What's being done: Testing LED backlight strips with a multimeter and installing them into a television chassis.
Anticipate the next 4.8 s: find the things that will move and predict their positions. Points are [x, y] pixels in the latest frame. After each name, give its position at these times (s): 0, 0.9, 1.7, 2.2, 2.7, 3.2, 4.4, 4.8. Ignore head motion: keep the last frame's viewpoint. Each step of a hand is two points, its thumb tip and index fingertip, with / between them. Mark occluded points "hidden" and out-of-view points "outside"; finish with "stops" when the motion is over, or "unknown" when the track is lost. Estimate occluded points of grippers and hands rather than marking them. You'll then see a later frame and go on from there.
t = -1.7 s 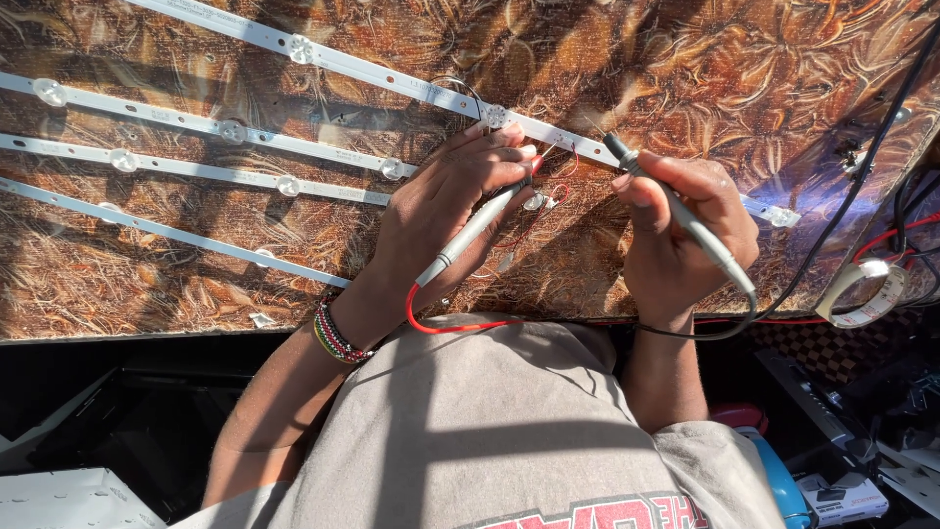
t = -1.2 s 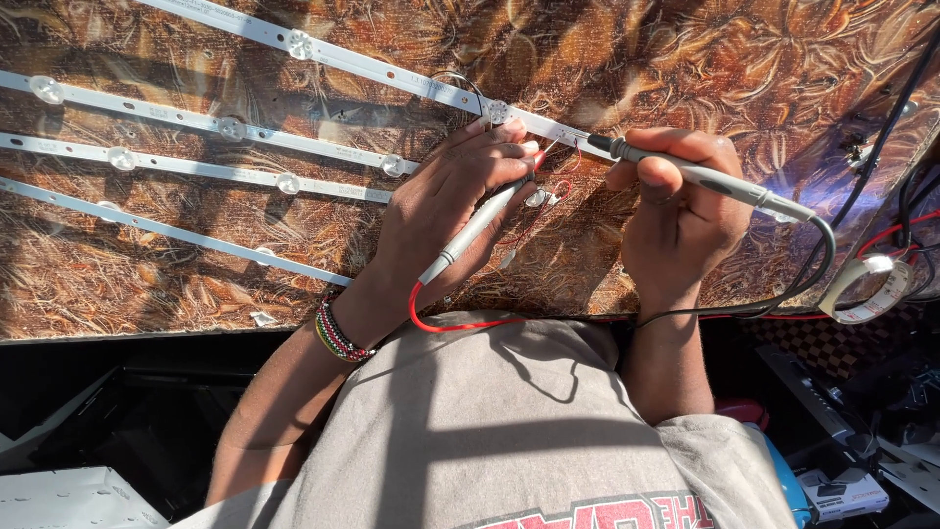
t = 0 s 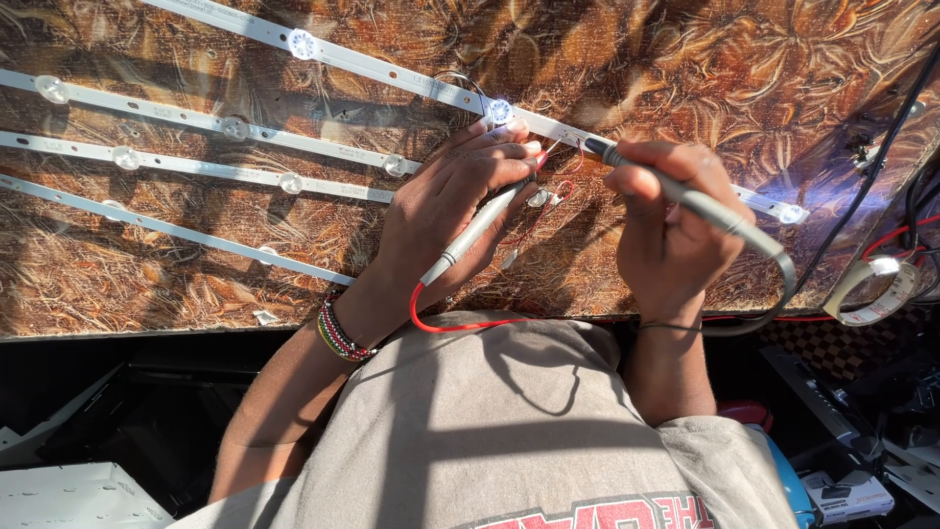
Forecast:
red-tipped test probe: [474, 228] [476, 227] [472, 229] [381, 336] [334, 345] [352, 360] [368, 344] [290, 367]
black-tipped test probe: [690, 200] [664, 216] [624, 293] [646, 403] [655, 348] [721, 383] [653, 356] [699, 358]
white LED backlight strip: [404, 81] [399, 76] [399, 78] [477, 107] stops
left hand: [539, 186]/[537, 166] [519, 189]/[528, 175] [534, 197]/[532, 172] [443, 280]/[413, 252] [385, 305]/[328, 277] [406, 312]/[372, 290] [441, 325]/[423, 329] [310, 387]/[305, 283]
right hand: [625, 173]/[626, 152] [624, 180]/[617, 167] [582, 283]/[592, 228] [623, 407]/[616, 353] [651, 336]/[667, 337] [713, 382]/[724, 369] [591, 351]/[611, 355] [643, 364]/[640, 321]

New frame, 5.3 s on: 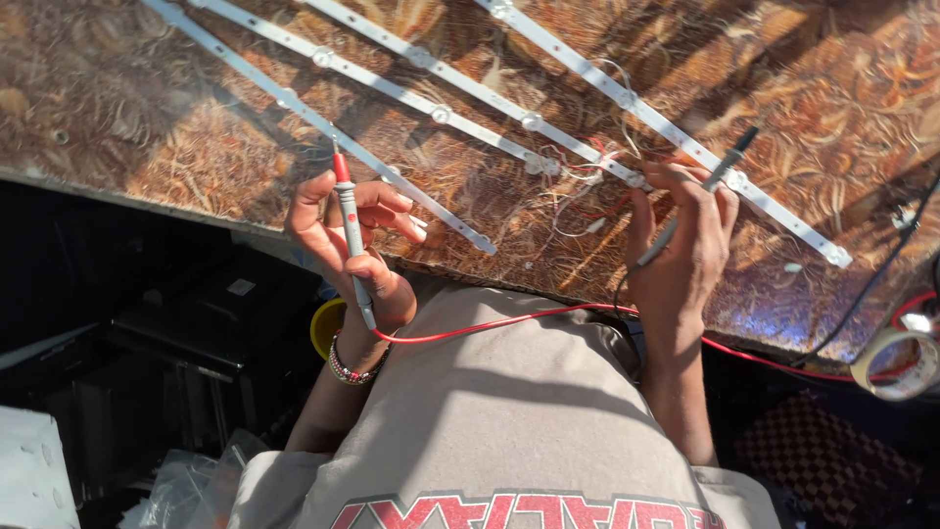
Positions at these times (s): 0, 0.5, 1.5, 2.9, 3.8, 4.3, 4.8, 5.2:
red-tipped test probe: [352, 238] [356, 236] [381, 229] [267, 254] [390, 258] [360, 254] [353, 260] [361, 255]
black-tipped test probe: [693, 203] [722, 199] [735, 237] [703, 266] [664, 235] [590, 221] [524, 231] [571, 231]
white LED backlight strip: [374, 32] [374, 32] [374, 32] [374, 32] [374, 32] [398, 63] [386, 78] [393, 82]
white LED backlight strip: [279, 35] [279, 35] [279, 35] [279, 35] [279, 35] [352, 73] [324, 80] [360, 85]
left hand: [358, 275]/[327, 178] [372, 202]/[349, 172] [401, 184]/[384, 156] [260, 200]/[218, 188] [420, 207]/[401, 189] [387, 209]/[369, 191] [381, 208]/[360, 188] [388, 207]/[370, 187]
right hand: [638, 187]/[649, 176] [663, 180]/[673, 182] [687, 214]/[686, 205] [674, 242]/[665, 223] [610, 214]/[606, 201] [526, 225]/[534, 206] [489, 244]/[483, 230] [529, 226]/[517, 216]

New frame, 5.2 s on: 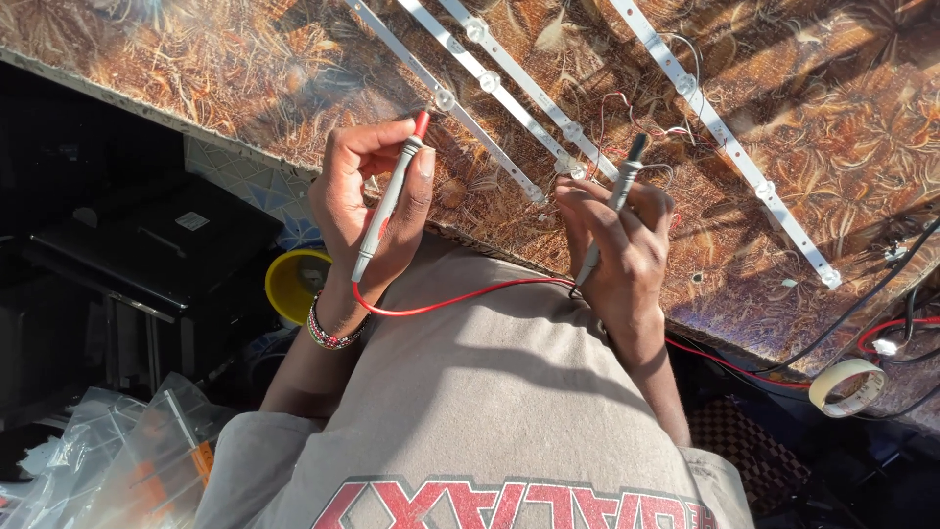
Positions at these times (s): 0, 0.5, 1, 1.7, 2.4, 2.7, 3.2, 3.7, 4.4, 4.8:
red-tipped test probe: [388, 201] [459, 194] [461, 192] [441, 188] [468, 210] [478, 211] [497, 216] [594, 232] [544, 208] [518, 185]
black-tipped test probe: [611, 213] [684, 219] [692, 219] [732, 269] [825, 248] [806, 234] [811, 297] [686, 276] [599, 216] [589, 154]
white LED backlight strip: [452, 7] [452, 4] [449, 2] outside stops
white LED backlight strip: [408, 4] outside outside outside stops
left hand: [429, 151]/[410, 125] [502, 160]/[494, 136] [507, 158]/[499, 132] [493, 147]/[469, 118] [521, 173]/[497, 145] [532, 178]/[507, 148] [538, 182]/[572, 170] [615, 282]/[661, 196] [590, 232]/[606, 203] [567, 193]/[575, 157]
right hand: [565, 201]/[557, 188] [634, 198]/[642, 185] [639, 196]/[652, 183] [729, 242]/[719, 225] [821, 218]/[829, 203] [790, 203]/[819, 192] [820, 296]/[791, 259] [650, 266]/[689, 292] [583, 267]/[598, 227] outside

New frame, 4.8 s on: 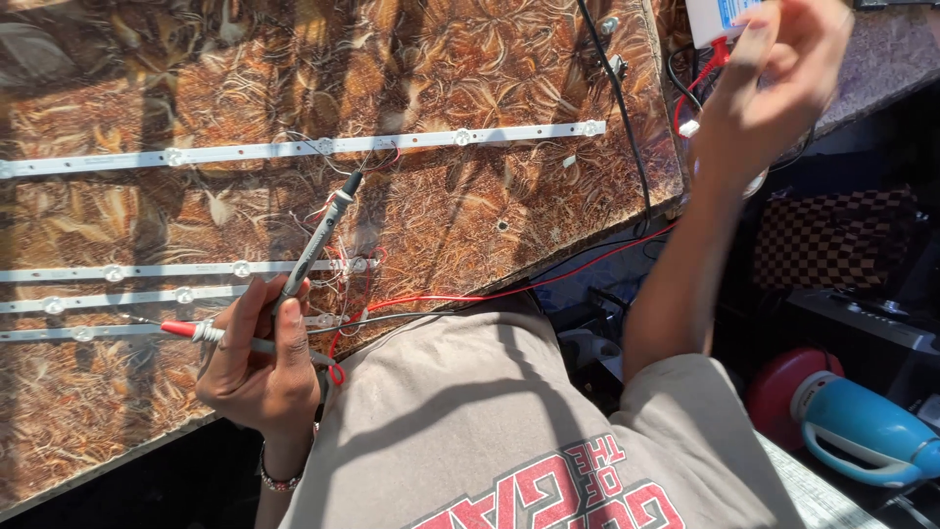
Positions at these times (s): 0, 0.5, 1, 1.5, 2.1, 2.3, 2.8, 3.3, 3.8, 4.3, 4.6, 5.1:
red-tipped test probe: [238, 341] [228, 358] [215, 374] [186, 411] [193, 314] [204, 275] [205, 286] [207, 297] [207, 297] [207, 297] [207, 297] hidden
black-tipped test probe: [316, 242] [300, 246] [294, 244] [222, 262] [290, 213] [290, 192] [293, 170] stops
white LED backlight strip: [305, 148] [305, 148] [305, 148] [299, 153] [413, 24] [355, 17] [358, 5] [316, 0] outside outside outside outside
thin wire with white connector: hidden hidden hidden hidden hidden hidden hidden [404, 131] [374, 145] [346, 188] [396, 209] [128, 201]
left hand: [287, 304]/[262, 283] [271, 316]/[255, 299] [252, 331]/[239, 322] [203, 367]/[195, 367] [240, 281]/[234, 277] [250, 250]/[242, 228] [281, 293]/[178, 227] [455, 209]/[441, 191] [406, 209]/[423, 182] [374, 262]/[393, 264] [400, 213]/[403, 219] [204, 139]/[194, 138]
right hand: [750, 38]/[750, 31] [700, 2]/outside outside/[759, 1] [429, 147]/[428, 141] [515, 153]/[515, 130] [524, 182]/[520, 160] [492, 222]/[483, 189] [473, 221]/[467, 187] [436, 225]/[429, 184] [429, 230]/[419, 204] [442, 215]/[429, 187] [603, 148]/[602, 109]

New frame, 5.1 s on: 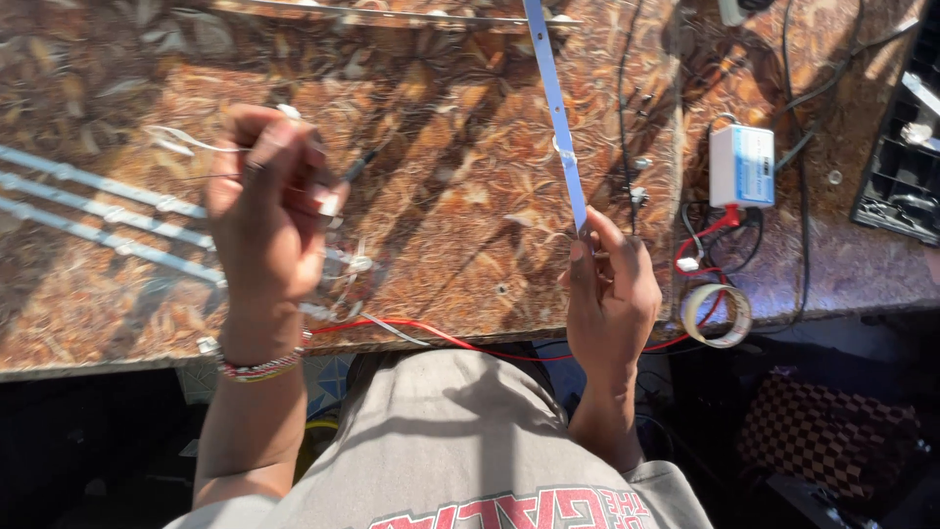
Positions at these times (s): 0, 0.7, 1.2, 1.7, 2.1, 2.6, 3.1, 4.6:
white LED backlight strip: [543, 51] outside outside outside outside outside outside outside
left hand: [293, 127]/[286, 124] [481, 226]/[467, 211] outside outside outside outside outside unknown
right hand: [590, 247]/[596, 217] [931, 418]/[915, 401] outside outside outside outside outside outside

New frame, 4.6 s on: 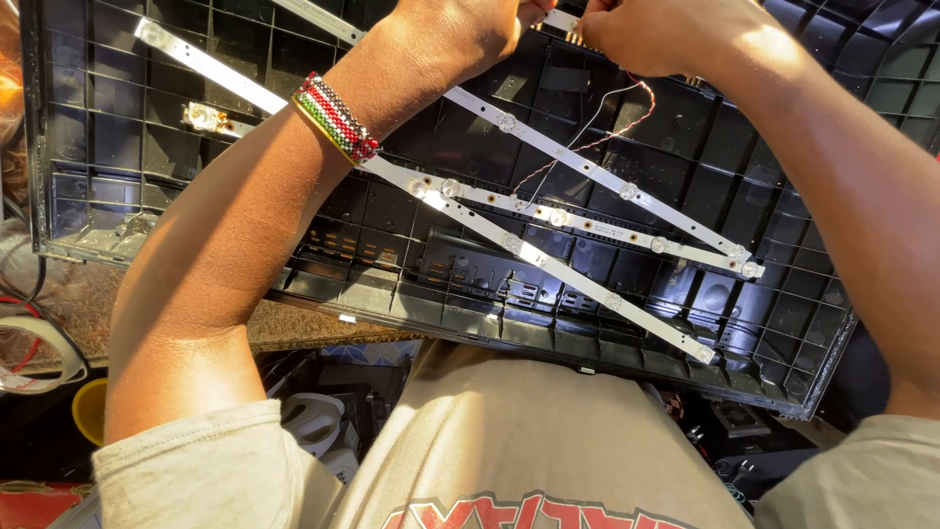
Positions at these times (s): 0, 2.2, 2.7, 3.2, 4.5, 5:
LED strip with copper contacts: [558, 19] [563, 29] [565, 23] [571, 17] [557, 20] [582, 5]
right hand: [609, 18]/[630, 45] [596, 55]/[595, 63] [592, 33]/[582, 73] [599, 36]/[591, 74] [567, 33]/[577, 59] [599, 6]/[607, 22]

